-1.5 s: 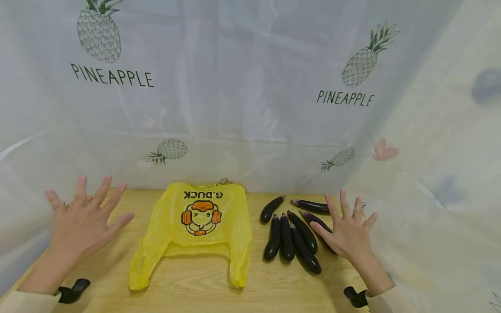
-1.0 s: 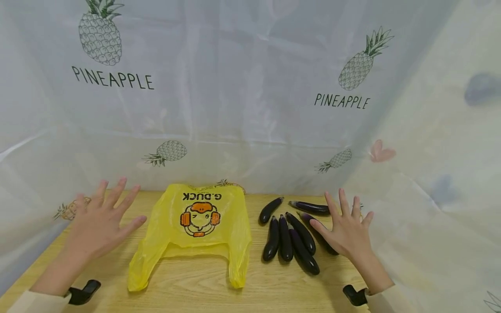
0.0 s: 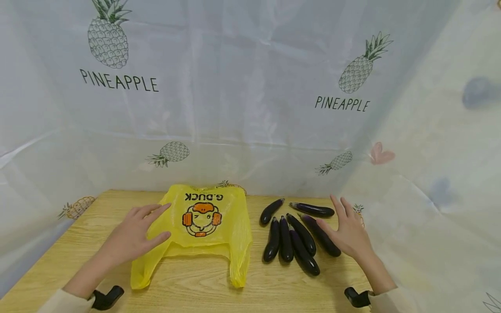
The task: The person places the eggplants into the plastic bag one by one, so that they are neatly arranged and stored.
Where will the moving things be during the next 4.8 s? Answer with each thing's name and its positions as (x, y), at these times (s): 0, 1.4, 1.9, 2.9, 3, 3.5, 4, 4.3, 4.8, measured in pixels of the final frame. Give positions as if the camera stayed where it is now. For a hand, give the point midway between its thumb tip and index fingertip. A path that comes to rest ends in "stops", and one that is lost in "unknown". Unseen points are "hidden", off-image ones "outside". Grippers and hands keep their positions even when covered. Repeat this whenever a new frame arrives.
dark purple eggplant: (322, 236) (322, 236) (322, 236) (318, 229) stops
left hand: (168, 222) (169, 251) (169, 248) (172, 242) (173, 241) (174, 236) (177, 230) (177, 225) (177, 220)
right hand: (328, 209) (325, 219) (326, 222) (326, 233) stops

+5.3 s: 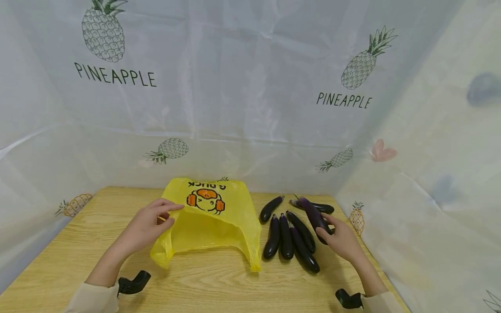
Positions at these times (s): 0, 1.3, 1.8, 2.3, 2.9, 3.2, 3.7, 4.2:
dark purple eggplant: (315, 219) (253, 219) (231, 238) (223, 240) (228, 226) (235, 217) (235, 214) (230, 212)
right hand: (322, 225) (260, 229) (234, 245) (225, 245) (230, 231) (237, 221) (238, 217) (234, 216)

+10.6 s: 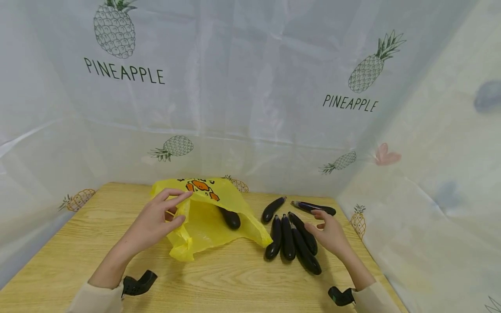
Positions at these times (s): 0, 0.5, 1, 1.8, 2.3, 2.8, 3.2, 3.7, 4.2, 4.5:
dark purple eggplant: (304, 233) (304, 233) (304, 230) (303, 227) (303, 224) (285, 221) (268, 225) (247, 235) (229, 229) (222, 225)
right hand: (311, 221) (313, 234) (312, 238) (313, 238) (313, 233) (296, 230) (281, 238) (257, 246) (236, 241) (229, 236)

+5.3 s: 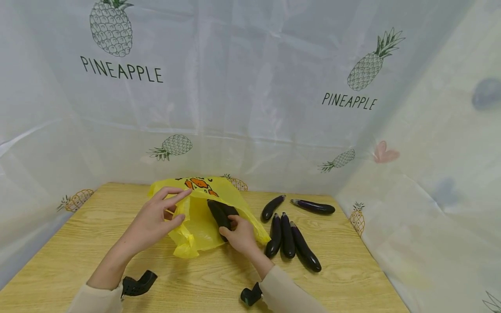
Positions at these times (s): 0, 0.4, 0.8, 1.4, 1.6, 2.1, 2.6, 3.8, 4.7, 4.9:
right hand: (223, 226) (224, 226) (222, 227) (220, 221) (220, 219) (220, 219) (220, 228) (301, 238) (307, 254) (308, 255)

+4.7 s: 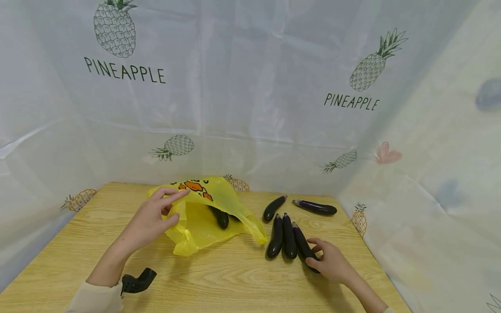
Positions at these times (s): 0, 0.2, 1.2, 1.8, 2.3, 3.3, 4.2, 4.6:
dark purple eggplant: (305, 248) (304, 248) (302, 238) (284, 232) (270, 227) (232, 241) (217, 225) (215, 222)
right hand: (309, 255) (310, 256) (308, 245) (289, 238) (277, 236) (241, 249) (221, 232) (218, 230)

